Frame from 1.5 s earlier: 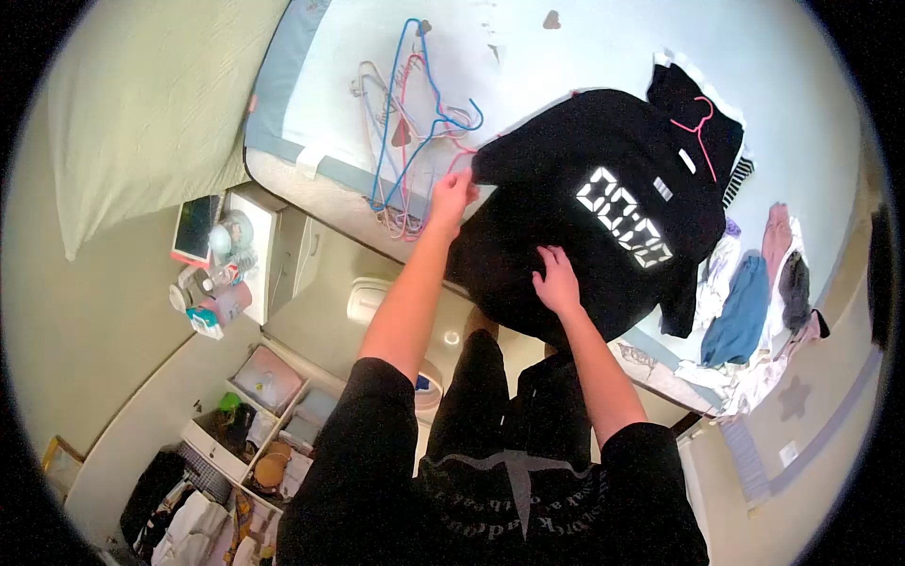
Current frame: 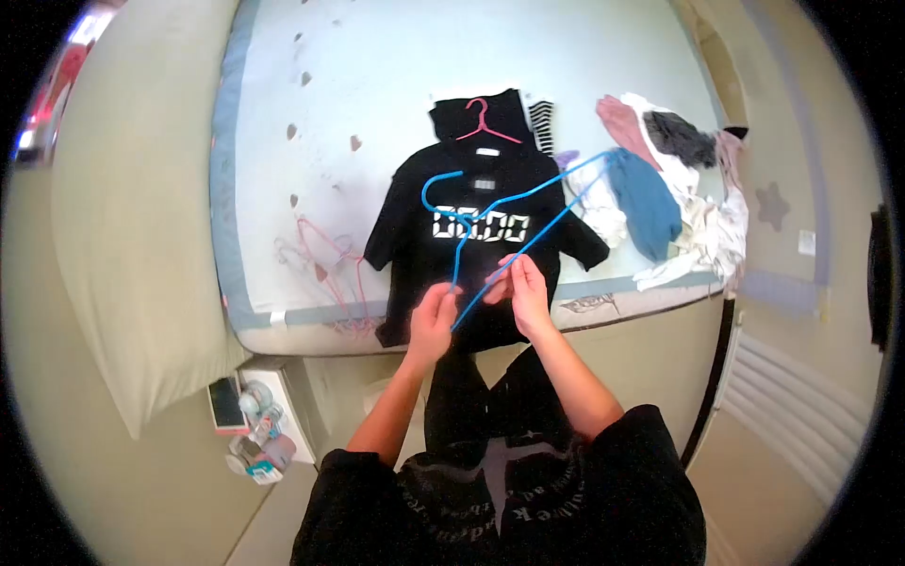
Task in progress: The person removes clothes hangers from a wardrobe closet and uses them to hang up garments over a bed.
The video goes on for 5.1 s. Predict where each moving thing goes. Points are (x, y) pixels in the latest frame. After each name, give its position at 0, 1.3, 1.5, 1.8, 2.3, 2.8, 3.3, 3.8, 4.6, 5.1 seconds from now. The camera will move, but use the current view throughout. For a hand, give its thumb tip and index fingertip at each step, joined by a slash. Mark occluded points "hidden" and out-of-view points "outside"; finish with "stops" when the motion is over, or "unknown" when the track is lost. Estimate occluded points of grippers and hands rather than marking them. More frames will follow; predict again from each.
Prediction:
blue clothes hanger: (512, 226) (652, 219) (650, 218) (657, 215) (708, 191) (654, 189) (668, 196) (687, 236) (693, 227) (686, 231)
white T-shirt with small chest logo: (690, 219) (690, 219) (693, 218) (712, 218) (757, 243) (739, 275) (710, 269) (696, 287) (697, 306) (651, 288)
left hand: (450, 295)/(457, 292) (675, 222)/(677, 236) (673, 224)/(674, 238) (677, 223)/(678, 235) (731, 257)/(726, 233) (717, 247)/(716, 248) (735, 268)/(718, 263) (734, 303)/(726, 300) (738, 306)/(726, 302) (729, 317)/(724, 312)
right hand: (514, 260)/(500, 258) (702, 245)/(706, 239) (705, 245)/(707, 241) (727, 237)/(725, 233) (796, 247)/(782, 227) (798, 231)/(791, 216) (758, 258)/(755, 244) (734, 248)/(745, 239) (708, 249)/(706, 242) (662, 247)/(652, 227)

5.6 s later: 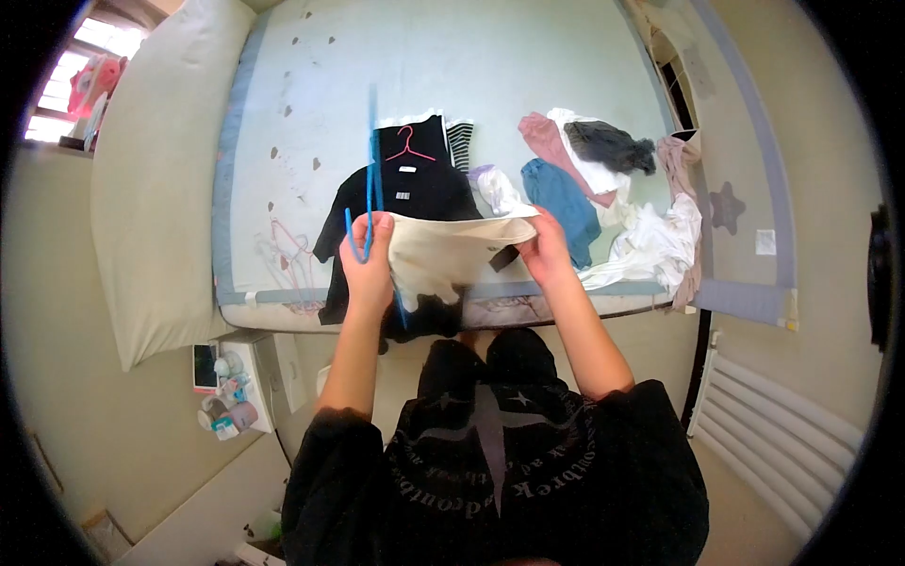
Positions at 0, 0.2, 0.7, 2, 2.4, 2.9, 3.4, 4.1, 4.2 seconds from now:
blue clothes hanger: (378, 205) (366, 220) (414, 211) (454, 198) (464, 217) (510, 212) (507, 213) (500, 239) (505, 248)
white T-shirt with small chest logo: (445, 252) (458, 232) (539, 220) (515, 247) (543, 257) (507, 243) (484, 245) (462, 256) (470, 256)
left hand: (386, 218)/(389, 219) (377, 209)/(372, 198) (400, 205)/(394, 201) (478, 258)/(483, 241) (519, 260)/(518, 238) (444, 221)/(435, 212) (453, 223)/(447, 208) (383, 225)/(382, 213) (388, 230)/(390, 216)
right hand: (526, 212)/(518, 205) (540, 209)/(540, 202) (561, 208)/(568, 199) (557, 223)/(560, 216) (581, 242)/(582, 231) (619, 248)/(625, 239) (574, 247)/(572, 233) (584, 254)/(582, 269) (581, 259)/(581, 272)

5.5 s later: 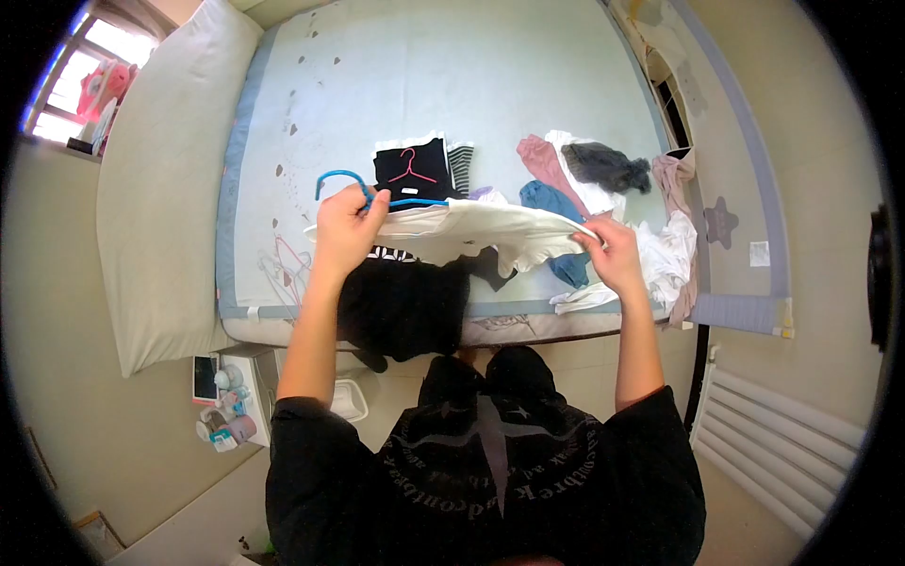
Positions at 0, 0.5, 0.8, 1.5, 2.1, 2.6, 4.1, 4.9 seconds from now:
blue clothes hanger: (396, 204) (423, 213) (435, 222) (381, 297) (403, 233) (405, 216) stops
white T-shirt with small chest logo: (460, 232) (443, 231) (446, 248) (370, 310) (391, 285) (384, 279) (395, 287) (395, 287)
pale pink clothes hanger: hidden hidden hidden hidden hidden hidden (447, 234) (625, 250)
left hand: (386, 195)/(374, 214) (428, 209)/(406, 221) (390, 229)/(386, 207) (287, 318)/(286, 311) (344, 242)/(342, 239) (326, 265)/(319, 257) (429, 300)/(429, 298) (610, 250)/(613, 262)
right hand: (578, 238)/(580, 233) (533, 240)/(535, 213) (526, 234)/(526, 225) (443, 316)/(441, 313) (435, 243)/(440, 242) (428, 253)/(431, 241) (420, 277)/(445, 249) (637, 279)/(649, 272)

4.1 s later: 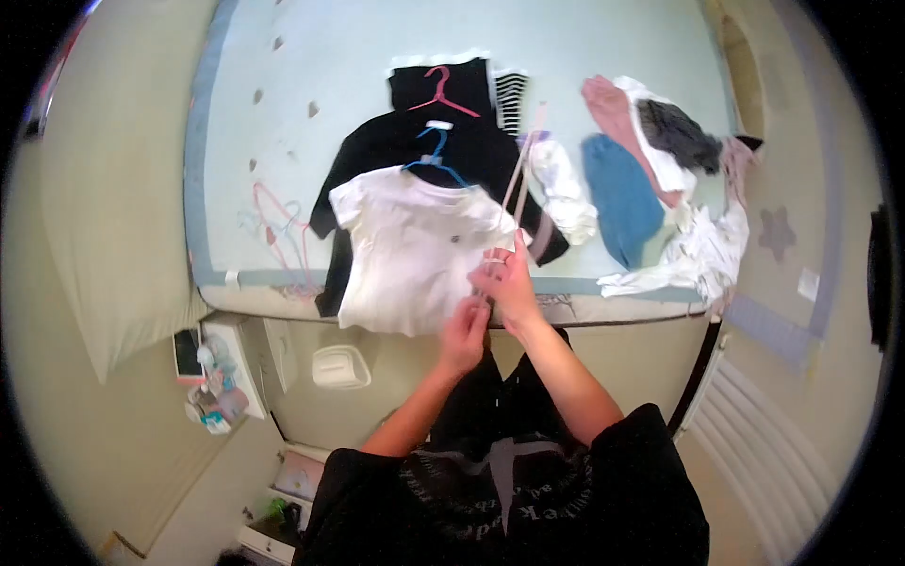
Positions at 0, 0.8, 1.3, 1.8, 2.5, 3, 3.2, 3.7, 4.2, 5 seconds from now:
pale pink clothes hanger: (515, 212) (803, 301) (783, 273) (799, 260) hidden hidden hidden hidden hidden hidden
white garment with long ties: (689, 259) (689, 259) (690, 250) (668, 253) (632, 255) (733, 270) (733, 271) (713, 301) (738, 294) (683, 293)
left hand: (481, 308)/(481, 303) (710, 270)/(707, 284) (702, 264)/(697, 272) (700, 267)/(695, 259) (666, 311)/(665, 302) (664, 320)/(657, 294) (775, 356)/(764, 327) (764, 341)/(764, 302) (749, 299)/(746, 264) (734, 288)/(740, 284)
right hand: (473, 279)/(507, 232) (701, 282)/(711, 274) (731, 267)/(730, 261) (706, 323)/(711, 310) (729, 265)/(717, 238) (823, 328)/(831, 274) (795, 357)/(819, 280) (781, 359)/(807, 313) (806, 329)/(819, 307) (765, 423)/(768, 425)

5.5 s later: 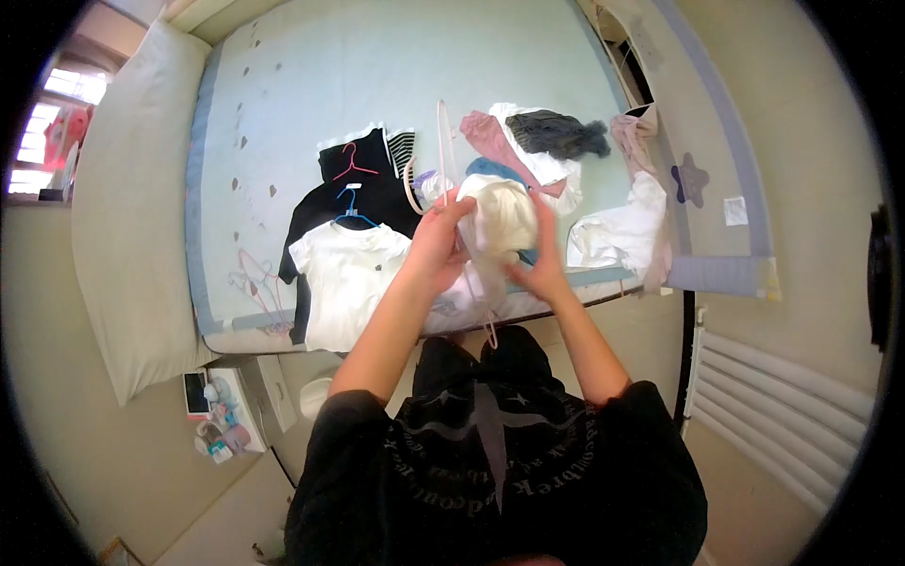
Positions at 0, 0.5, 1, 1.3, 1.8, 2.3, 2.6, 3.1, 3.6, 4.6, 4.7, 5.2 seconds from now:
pale pink clothes hanger: (455, 219) (372, 193) (396, 205) stops
white garment with long ties: (492, 233) (514, 240) (526, 237) (499, 202) (489, 237) (484, 214) (451, 235) (405, 277) (441, 271) (441, 239) (431, 234) (430, 241)
left hand: (471, 203)/(481, 194) (388, 208)/(395, 205) (471, 273)/(468, 235) (465, 227)/(472, 218) (461, 209)/(476, 212) (366, 220)/(378, 235) (421, 248)/(448, 234) (345, 298)/(377, 267) (387, 261)/(381, 232) (396, 199)/(434, 188) (371, 202)/(402, 184) (340, 213)/(360, 209)
right hand: (511, 244)/(534, 198) (534, 217)/(529, 209) (566, 173)/(528, 172) (574, 173)/(547, 165) (520, 240)/(519, 231) (610, 214)/(594, 215) (537, 249)/(539, 233) (457, 267)/(450, 251) (475, 263)/(461, 258) (481, 260)/(473, 250) (484, 249)/(472, 240) (504, 226)/(487, 222)

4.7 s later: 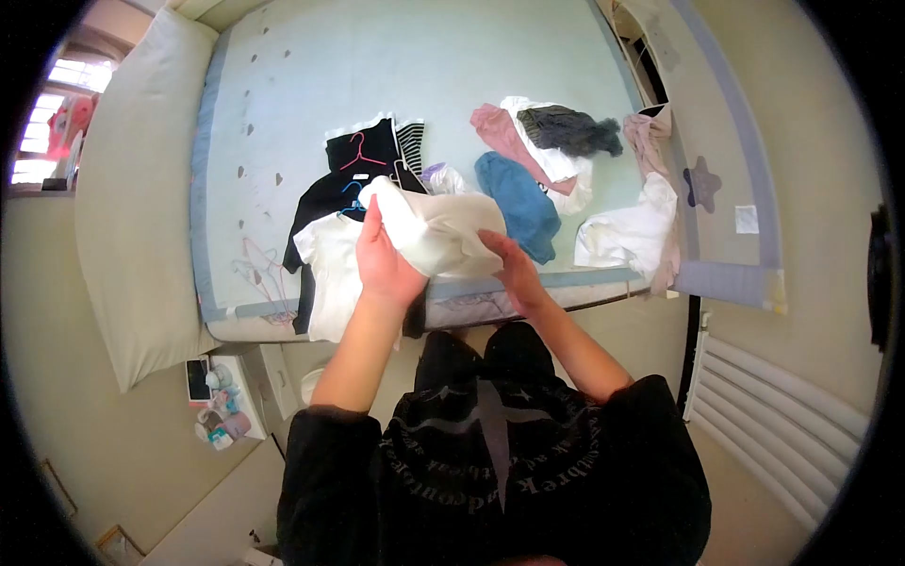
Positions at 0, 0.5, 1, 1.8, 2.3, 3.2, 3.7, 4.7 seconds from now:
white garment with long ties: (438, 233) (437, 240) (490, 259) (455, 257) (435, 257) (466, 246) (485, 239) (453, 241)
left hand: (377, 200)/(410, 184) (345, 209)/(366, 205) (470, 280)/(475, 246) (405, 228)/(458, 215) (380, 256)/(423, 219) (371, 235)/(372, 218) (482, 243)/(480, 228) (421, 252)/(396, 202)
right hand: (492, 249)/(480, 239) (514, 227)/(496, 222) (500, 263)/(482, 233) (518, 248)/(519, 232) (459, 303)/(457, 257) (528, 270)/(520, 241) (504, 281)/(509, 231) (525, 234)/(522, 226)

